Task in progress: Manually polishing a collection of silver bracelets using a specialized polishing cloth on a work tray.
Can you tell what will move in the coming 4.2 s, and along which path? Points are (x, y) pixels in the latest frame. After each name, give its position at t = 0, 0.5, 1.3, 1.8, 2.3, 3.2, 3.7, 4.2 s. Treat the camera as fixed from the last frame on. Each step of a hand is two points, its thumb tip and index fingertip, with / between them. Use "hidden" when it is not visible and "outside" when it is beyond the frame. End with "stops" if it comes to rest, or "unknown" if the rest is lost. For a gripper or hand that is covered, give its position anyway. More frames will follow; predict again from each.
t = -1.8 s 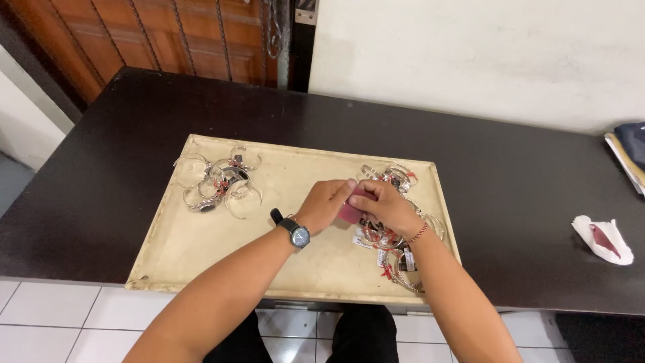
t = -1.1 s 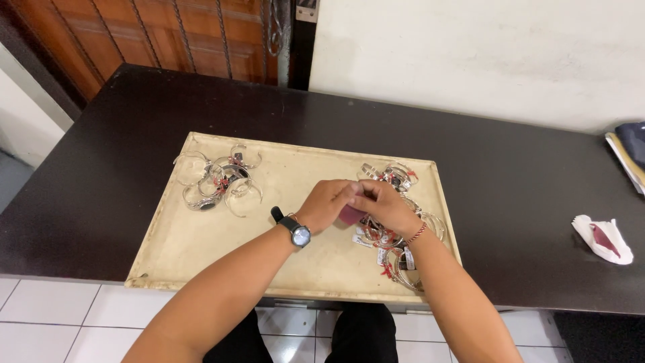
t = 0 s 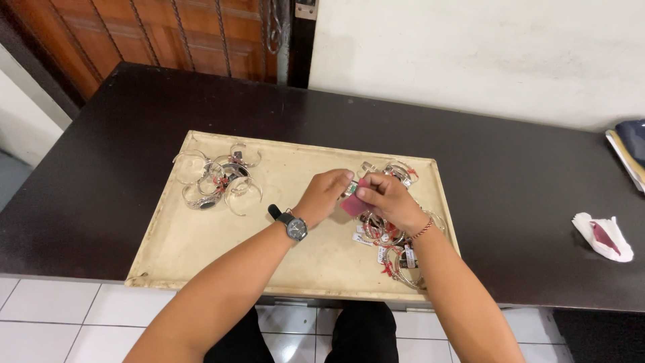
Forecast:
dark pink polishing cloth: (356, 203) (362, 197) (358, 192) (354, 198) (360, 194) stops
right hand: (356, 190)/(359, 195) (358, 180)/(360, 191) (362, 179)/(359, 190) (356, 185)/(360, 192) (358, 184)/(360, 190) (365, 179)/(364, 182) (362, 178)/(364, 190) (361, 181)/(361, 184)

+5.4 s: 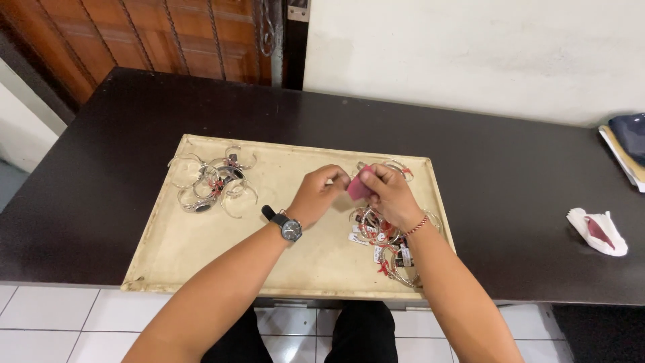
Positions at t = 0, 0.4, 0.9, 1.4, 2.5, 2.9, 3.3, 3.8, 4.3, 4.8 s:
dark pink polishing cloth: (360, 186) (353, 188) (354, 193) (355, 192) (356, 199) (361, 184) (362, 183) (358, 186) (352, 182) (348, 183)
silver cuff bracelet with green stone: (341, 183) (340, 175) (340, 182) (341, 184) (347, 180) (351, 185) (354, 184) (355, 186) (354, 186) (357, 181)
left hand: (347, 176)/(349, 184) (343, 176)/(345, 164) (339, 187)/(348, 184) (341, 190)/(350, 184) (341, 182)/(350, 177) (352, 187)/(356, 173) (355, 182)/(356, 165) (359, 187)/(360, 168) (359, 185)/(357, 167) (366, 197)/(361, 168)
right hand: (361, 174)/(363, 182) (358, 177)/(361, 182) (358, 179)/(361, 187) (357, 176)/(361, 188) (355, 185)/(356, 184) (361, 171)/(364, 171) (360, 175)/(361, 167) (359, 178)/(363, 175) stops

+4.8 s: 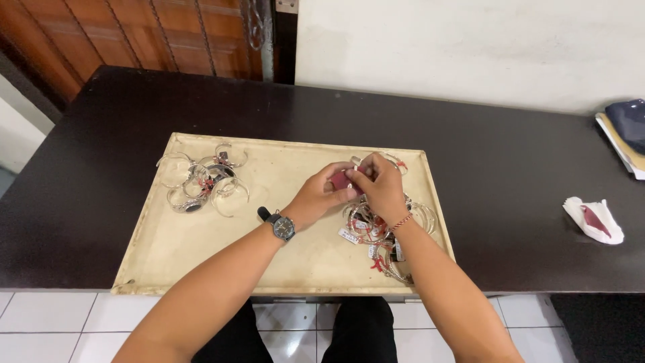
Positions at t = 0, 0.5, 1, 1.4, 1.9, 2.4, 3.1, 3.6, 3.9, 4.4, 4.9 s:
dark pink polishing cloth: (343, 179) (344, 181) (345, 182) (343, 186) (343, 184) (353, 187) (345, 187) (352, 191) (354, 189) (358, 187) (347, 190)
silver cuff bracelet with green stone: (352, 177) (354, 177) (356, 173) (359, 176) (356, 175) (345, 184) (353, 173) (355, 175) (351, 173) (342, 178) (334, 177)
left hand: (360, 193)/(355, 164) (361, 192)/(355, 161) (364, 200)/(353, 156) (360, 203)/(357, 161) (362, 196)/(357, 163) (349, 176)/(353, 171) (360, 200)/(351, 161) (362, 204)/(354, 161) (354, 188)/(351, 169) (348, 175)/(341, 162) (338, 166)/(336, 162)
right hand: (350, 174)/(360, 174) (352, 174)/(360, 172) (351, 173)/(358, 174) (341, 184)/(344, 182) (351, 175)/(360, 174) (353, 175)/(360, 173) (349, 178)/(356, 176) (341, 182)/(349, 185) (349, 176)/(360, 173) (344, 184)/(347, 181) (350, 191)/(338, 188)

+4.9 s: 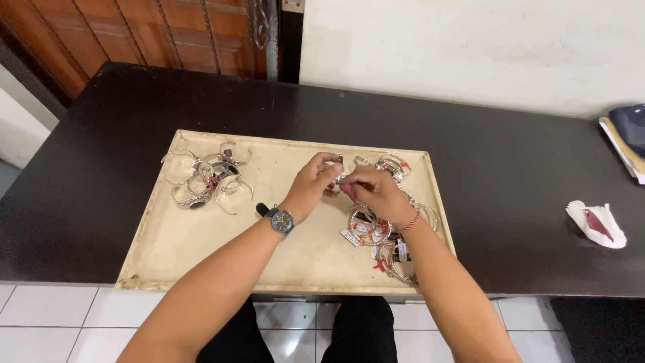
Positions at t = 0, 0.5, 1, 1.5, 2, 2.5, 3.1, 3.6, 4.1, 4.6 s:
dark pink polishing cloth: (350, 190) (345, 183) (337, 172) (348, 177) (337, 179) (336, 187) (343, 181) (343, 175) (358, 166) (352, 168)
silver cuff bracelet with green stone: (338, 176) (332, 171) (324, 170) (330, 161) (328, 170) (332, 171) (335, 174) (338, 189) (352, 181) (354, 181)
left hand: (342, 165)/(339, 161) (340, 163)/(334, 155) (320, 146)/(336, 158) (342, 166)/(329, 146) (328, 155)/(335, 155) (337, 159)/(338, 157) (343, 170)/(341, 164) (341, 175)/(347, 174) (359, 189)/(351, 174) (356, 187)/(350, 190)
right hand: (353, 191)/(341, 187) (339, 196)/(333, 189) (352, 180)/(333, 160) (337, 193)/(340, 189) (351, 182)/(337, 177) (342, 192)/(331, 185) (345, 182)/(345, 186) (349, 175)/(351, 186) (370, 158)/(366, 168) (363, 161)/(359, 173)

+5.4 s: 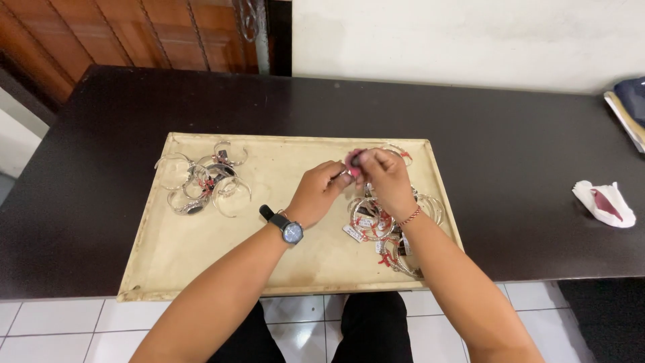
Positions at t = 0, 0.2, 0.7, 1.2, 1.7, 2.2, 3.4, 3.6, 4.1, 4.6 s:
silver cuff bracelet with green stone: (348, 169) (345, 166) (349, 156) (346, 168) (344, 161) (343, 162) (358, 170) (351, 164) (351, 166) (358, 170)
left hand: (348, 174)/(348, 178) (350, 175)/(349, 178) (349, 174)/(348, 172) (361, 187)/(351, 168) (346, 169)/(339, 170) (348, 177)/(342, 170) (359, 184)/(349, 189) (351, 177)/(345, 185) (350, 177)/(345, 184) (357, 184)/(351, 185)
right hand: (362, 156)/(354, 161) (353, 162)/(357, 158) (363, 158)/(364, 163) (365, 156)/(360, 173) (349, 165)/(351, 168) (354, 160)/(356, 160) (365, 153)/(360, 164) (355, 162)/(357, 164) (357, 160)/(360, 165) (362, 152)/(362, 163)

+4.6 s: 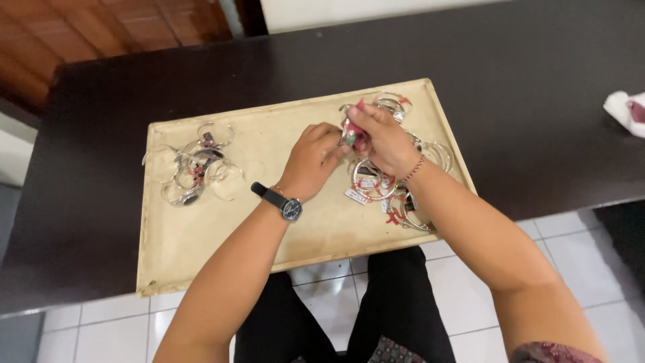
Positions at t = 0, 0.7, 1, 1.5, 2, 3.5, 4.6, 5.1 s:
dark pink polishing cloth: (357, 120) (343, 119) (354, 126) (354, 121) (350, 120) (344, 121) (355, 133) (357, 129)
silver cuff bracelet with green stone: (348, 130) (336, 130) (345, 134) (343, 133) (338, 126) (331, 120) (345, 136) (346, 136)
left hand: (348, 146)/(343, 148) (339, 144)/(335, 142) (347, 148)/(341, 150) (345, 146)/(339, 151) (338, 142)/(336, 144) (331, 134)/(329, 139) (347, 145)/(342, 149) (345, 147)/(342, 152)
right hand: (350, 110)/(352, 122) (335, 129)/(339, 123) (347, 111)/(344, 123) (340, 117)/(344, 123) (337, 126)/(345, 128) (342, 125)/(344, 114) (351, 110)/(353, 122) (355, 105)/(355, 121)

